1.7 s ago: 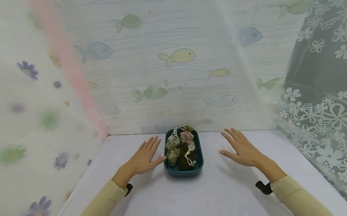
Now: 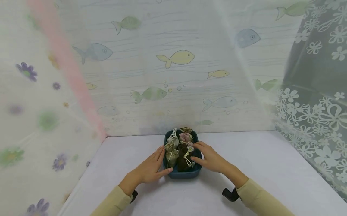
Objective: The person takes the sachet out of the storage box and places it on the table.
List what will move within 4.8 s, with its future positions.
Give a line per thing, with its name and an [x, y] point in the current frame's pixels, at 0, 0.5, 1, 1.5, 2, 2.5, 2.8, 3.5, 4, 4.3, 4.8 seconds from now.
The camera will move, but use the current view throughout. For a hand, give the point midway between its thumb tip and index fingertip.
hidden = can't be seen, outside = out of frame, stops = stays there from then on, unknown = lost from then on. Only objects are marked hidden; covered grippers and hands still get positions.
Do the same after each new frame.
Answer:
dark brown sachet: [184, 158] [184, 158] [184, 158] [184, 158] [187, 154] [188, 149] [191, 145] [204, 137] [214, 133] [221, 132] [227, 131]
right hand: [189, 151] [184, 155] [185, 157] [186, 156] [189, 152] [191, 147] [193, 143] [206, 136] [217, 133] [223, 131] [229, 130]

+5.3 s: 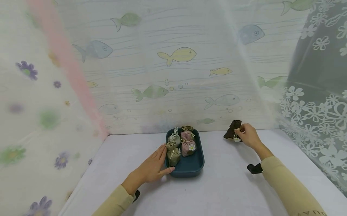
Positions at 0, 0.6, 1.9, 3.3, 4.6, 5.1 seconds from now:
right hand: [235, 130] [237, 132] [208, 143] [173, 151] [174, 153] [180, 150]

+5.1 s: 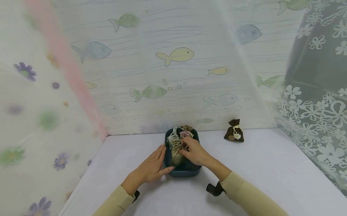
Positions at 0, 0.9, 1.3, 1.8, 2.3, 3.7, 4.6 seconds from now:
tan burlap sachet: [177, 154] [190, 150] [198, 147] [211, 142] [215, 137] [215, 136] [216, 133]
right hand: [179, 150] [192, 146] [200, 144] [211, 139] [216, 135] [218, 134] [207, 144]

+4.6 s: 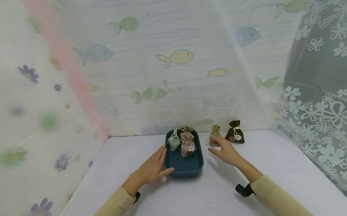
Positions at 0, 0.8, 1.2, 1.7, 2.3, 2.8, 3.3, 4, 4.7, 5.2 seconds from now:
pink sachet: [188, 146] [188, 146] [186, 145] [186, 146] [187, 146] [193, 142] [205, 140] [229, 141] [238, 143] [239, 144]
right hand: [208, 145] [190, 141] [186, 143] [186, 146] [187, 143] [193, 140] [206, 140] [229, 139] [240, 142] [240, 143]

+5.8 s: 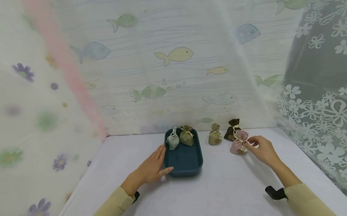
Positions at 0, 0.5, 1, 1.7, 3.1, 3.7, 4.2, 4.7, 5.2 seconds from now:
olive burlap sachet: [186, 136] [186, 136] [186, 136] [186, 136] [187, 137] [194, 134] [207, 136] [213, 143] [215, 151]
right hand: [244, 143] [233, 145] [206, 141] [190, 132] [187, 134] [195, 129] [207, 132] [215, 140] [218, 146]

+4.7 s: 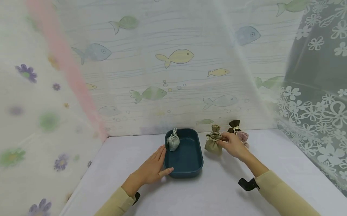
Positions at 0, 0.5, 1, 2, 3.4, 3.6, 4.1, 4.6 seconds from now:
olive burlap sachet: [213, 144] [216, 151] stops
pale grey sachet: [173, 141] [173, 141] [173, 141] [173, 141] [173, 142] [174, 142] [177, 139] [185, 138]
right hand: [215, 141] [218, 146] [219, 149] [197, 140] [174, 141] [174, 140] [177, 138] [185, 136]

